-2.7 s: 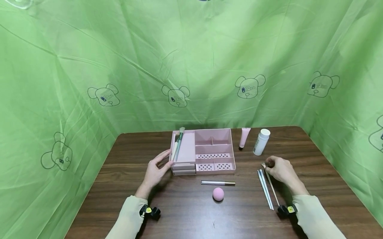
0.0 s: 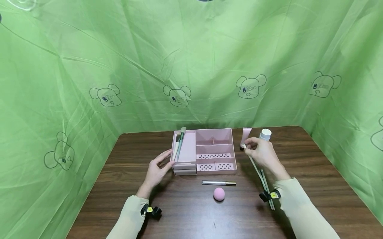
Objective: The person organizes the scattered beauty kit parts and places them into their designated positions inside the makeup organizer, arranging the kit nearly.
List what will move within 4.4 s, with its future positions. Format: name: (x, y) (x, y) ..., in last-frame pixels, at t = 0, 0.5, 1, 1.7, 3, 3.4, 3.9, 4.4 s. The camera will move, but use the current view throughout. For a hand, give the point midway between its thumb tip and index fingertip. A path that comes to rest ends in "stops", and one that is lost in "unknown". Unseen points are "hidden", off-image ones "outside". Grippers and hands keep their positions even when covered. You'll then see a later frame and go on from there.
pale pink makeup brush with fluffy head: (254, 166) (238, 157) (225, 150) (210, 143) (193, 145) stops
right hand: (246, 148) (231, 139) (219, 132) (204, 125) (193, 131) (193, 131) (195, 132) (202, 131)

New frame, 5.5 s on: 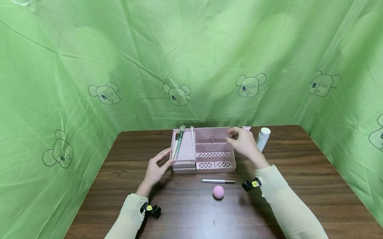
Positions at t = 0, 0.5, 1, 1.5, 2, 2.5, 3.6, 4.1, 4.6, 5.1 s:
thin white makeup brush: (266, 185) (266, 185) (266, 185) (266, 185) (266, 185) (267, 187) (270, 186) (264, 179) (257, 172) (244, 161)
right hand: (227, 136) (235, 141) (241, 146) (249, 153) (258, 160) (262, 169) (263, 170) (259, 162) (253, 154) (239, 144)

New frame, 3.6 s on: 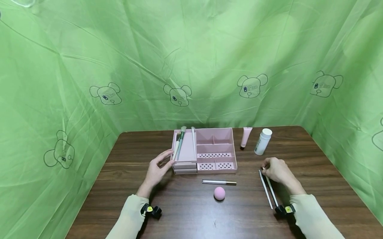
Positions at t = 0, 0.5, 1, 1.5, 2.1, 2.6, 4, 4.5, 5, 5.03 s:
thin white makeup brush: (271, 188) (266, 181) (259, 174) (245, 163) (228, 153) (217, 146) (195, 136) (190, 138) (190, 142) (190, 143)
right hand: (264, 171) (260, 163) (254, 155) (240, 145) (224, 134) (213, 127) (193, 118) (188, 120) (188, 128) (188, 128)

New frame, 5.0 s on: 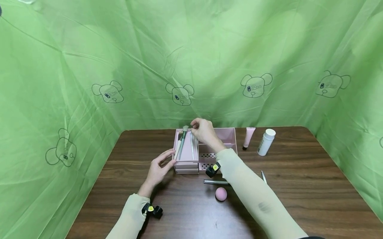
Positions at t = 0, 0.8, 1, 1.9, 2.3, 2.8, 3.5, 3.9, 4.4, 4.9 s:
right hand: (191, 128) (201, 130) (205, 130) (219, 138) (227, 141) (235, 146) (241, 151) (244, 154) (247, 158) (255, 161)

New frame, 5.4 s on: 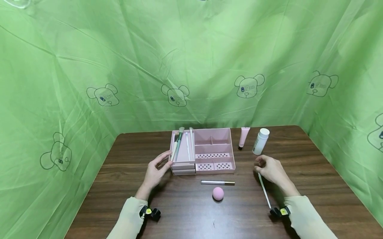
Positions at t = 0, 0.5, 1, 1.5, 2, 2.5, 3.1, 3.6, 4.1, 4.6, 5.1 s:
thin white makeup brush: (264, 189) (264, 189) (265, 189) (262, 182) (255, 175) (244, 165) (234, 158) (222, 150) (212, 146) (202, 143) (194, 142)
right hand: (256, 165) (257, 172) (258, 174) (256, 166) (250, 158) (239, 148) (228, 141) (217, 133) (207, 130) (198, 126) (190, 126)

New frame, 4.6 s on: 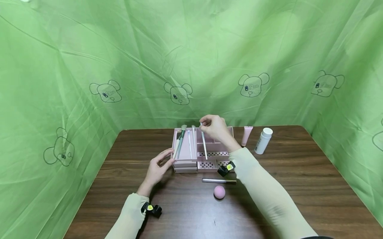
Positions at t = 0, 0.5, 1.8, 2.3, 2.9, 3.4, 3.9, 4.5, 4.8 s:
thin white makeup brush: (204, 141) (197, 141) (186, 143) stops
right hand: (200, 125) (193, 124) (187, 129) (188, 130) (194, 132) (198, 135) (205, 141) (212, 147) (215, 151)

